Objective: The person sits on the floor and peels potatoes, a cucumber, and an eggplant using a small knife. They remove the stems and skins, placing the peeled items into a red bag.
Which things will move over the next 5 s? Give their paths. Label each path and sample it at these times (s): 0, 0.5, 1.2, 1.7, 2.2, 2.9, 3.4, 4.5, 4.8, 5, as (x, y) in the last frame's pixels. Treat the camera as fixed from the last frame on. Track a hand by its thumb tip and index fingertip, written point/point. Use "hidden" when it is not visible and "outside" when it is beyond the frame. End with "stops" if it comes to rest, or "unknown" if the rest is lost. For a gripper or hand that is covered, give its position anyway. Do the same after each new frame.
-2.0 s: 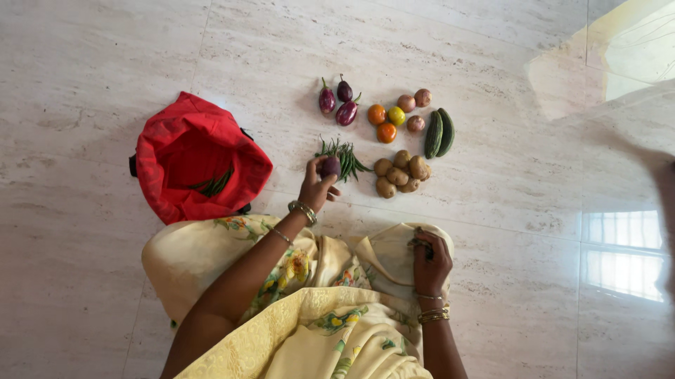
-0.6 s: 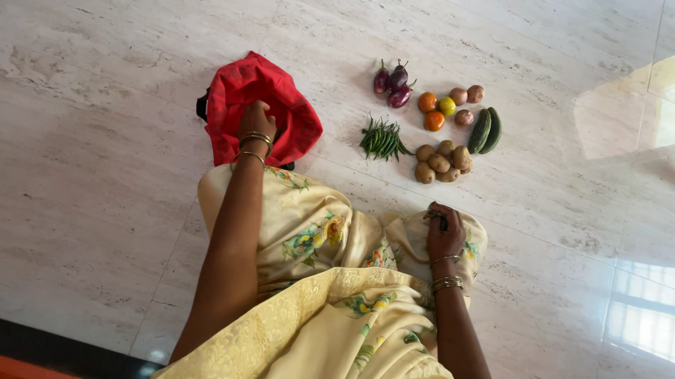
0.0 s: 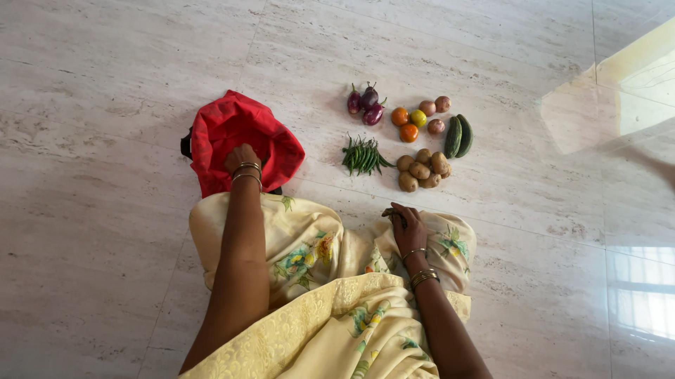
small bunch of green chilies: (394, 215) (358, 210) (358, 215) (361, 216) (361, 215) (357, 219) (363, 215) (369, 214) (363, 214) (362, 214)
green chilies: hidden (319, 185) (347, 205) (350, 209) (351, 205) (346, 203) (353, 204) (353, 207) (351, 201) (351, 197)
left hand: (252, 156)/(248, 153) (322, 182)/(322, 173) (341, 212)/(347, 200) (348, 224)/(351, 207) (346, 216)/(348, 206) (344, 217)/(347, 198) (344, 219)/(351, 201) (347, 222)/(352, 206) (346, 211)/(350, 201) (346, 208)/(347, 197)
right hand: (395, 214)/(394, 202) (361, 207)/(360, 197) (355, 212)/(355, 201) (356, 211)/(357, 207) (357, 210)/(355, 205) (350, 216)/(347, 208) (357, 210)/(357, 203) (362, 207)/(361, 201) (357, 211)/(355, 204) (358, 210)/(356, 203)

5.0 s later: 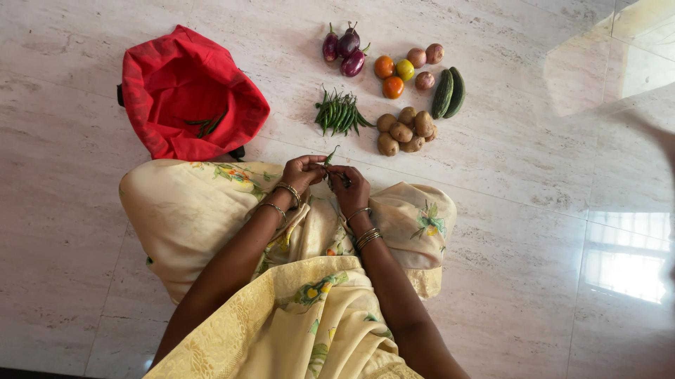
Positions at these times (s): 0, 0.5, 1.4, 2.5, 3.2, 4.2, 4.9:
green chilies: (328, 160) (342, 103) hidden hidden hidden hidden hidden
green chilies: hidden hidden hidden (269, 126) (325, 170) (321, 167) (320, 167)
left hand: (324, 171)/(325, 159) (343, 116)/(344, 105) (186, 109)/(177, 102) (271, 128)/(272, 120) (319, 183)/(323, 167) stops

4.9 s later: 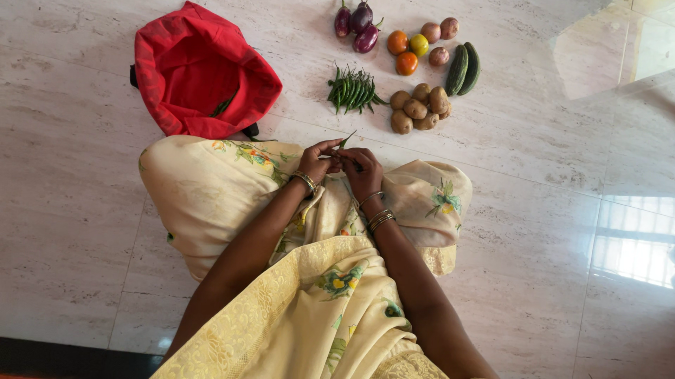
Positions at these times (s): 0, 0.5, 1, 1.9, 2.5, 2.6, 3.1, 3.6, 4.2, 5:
small bunch of green chilies: (352, 163) (353, 164) (349, 166) (347, 166) (346, 166) (348, 165) (340, 169) (340, 165) (357, 154) (347, 163)
green chilies: hidden hidden hidden hidden hidden hidden hidden (232, 81) (344, 140) (338, 139)
left hand: (337, 160)/(342, 142) (335, 160)/(340, 142) (333, 148)/(335, 145) (368, 83)/(370, 77) (225, 75)/(219, 72) (226, 108)/(212, 97) (228, 93)/(226, 87) (231, 75)/(234, 71) (335, 144)/(338, 135) (334, 152)/(339, 133)
right hand: (346, 160)/(343, 151) (346, 160)/(343, 150) (343, 162)/(339, 152) (340, 171)/(338, 162) (344, 167)/(339, 158) (347, 165)/(342, 156) (339, 171)/(335, 163) (339, 166)/(336, 157) (353, 148)/(353, 139) (339, 159)/(336, 149)

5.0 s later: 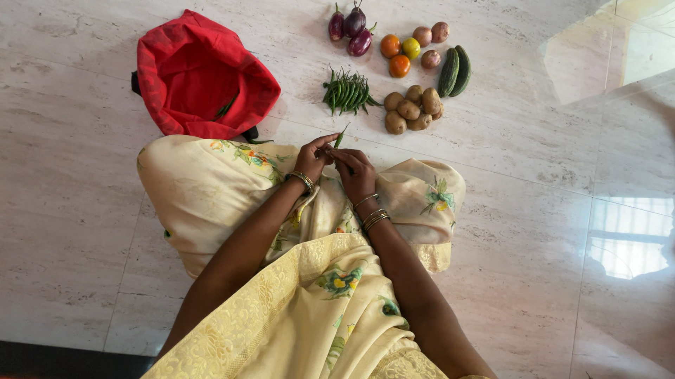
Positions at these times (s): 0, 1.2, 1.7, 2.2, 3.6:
green chilies: (337, 141) (339, 150) (335, 134) (346, 80) hidden
left hand: (333, 154)/(338, 135) (334, 157)/(341, 147) (339, 139)/(333, 135) (353, 90)/(346, 80) (238, 101)/(233, 93)
right hand: (339, 161)/(336, 151) (346, 160)/(342, 151) (339, 164)/(333, 158) (336, 167)/(330, 163) (339, 172)/(335, 165)

